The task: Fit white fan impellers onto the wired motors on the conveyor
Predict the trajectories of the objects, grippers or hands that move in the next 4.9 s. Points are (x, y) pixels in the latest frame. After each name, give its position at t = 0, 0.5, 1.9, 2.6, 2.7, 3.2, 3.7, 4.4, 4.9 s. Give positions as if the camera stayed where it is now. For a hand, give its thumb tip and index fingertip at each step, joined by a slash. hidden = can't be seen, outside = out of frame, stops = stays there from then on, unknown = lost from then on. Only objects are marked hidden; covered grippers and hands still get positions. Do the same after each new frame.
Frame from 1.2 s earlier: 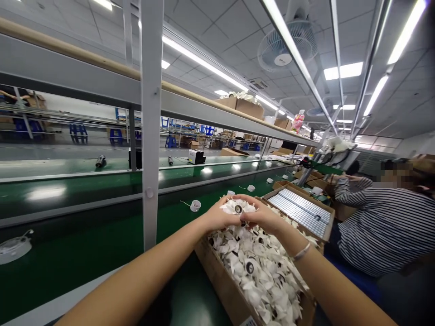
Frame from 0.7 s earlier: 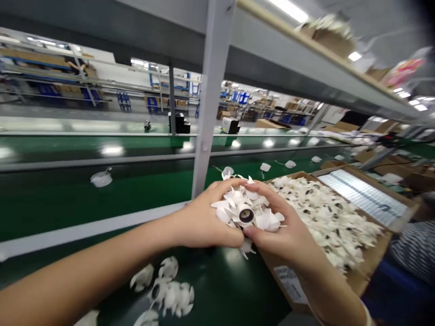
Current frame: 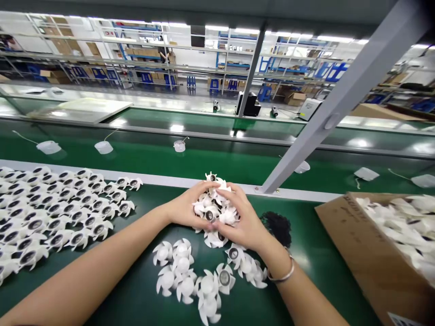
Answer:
handful of white fan impellers: (214, 207) (207, 226) stops
white wired motor: (302, 167) (302, 167) (302, 167) (302, 167) (302, 167) (302, 167) (302, 167) (269, 169) (272, 213)
left hand: (212, 229)/(220, 185) (201, 196)/(211, 193) (222, 183)/(226, 183) (222, 200)/(227, 197) (222, 201)/(226, 198) (221, 202)/(224, 201) (222, 203)/(224, 202) (220, 207)/(226, 200) (219, 198)/(219, 196)
right hand: (217, 224)/(217, 191) (213, 246)/(220, 192) (266, 219)/(261, 218) (248, 200)/(248, 204) (239, 196)/(239, 200) (230, 198)/(230, 200) (230, 199)/(228, 200) (249, 167)/(244, 158) (237, 197)/(236, 190)

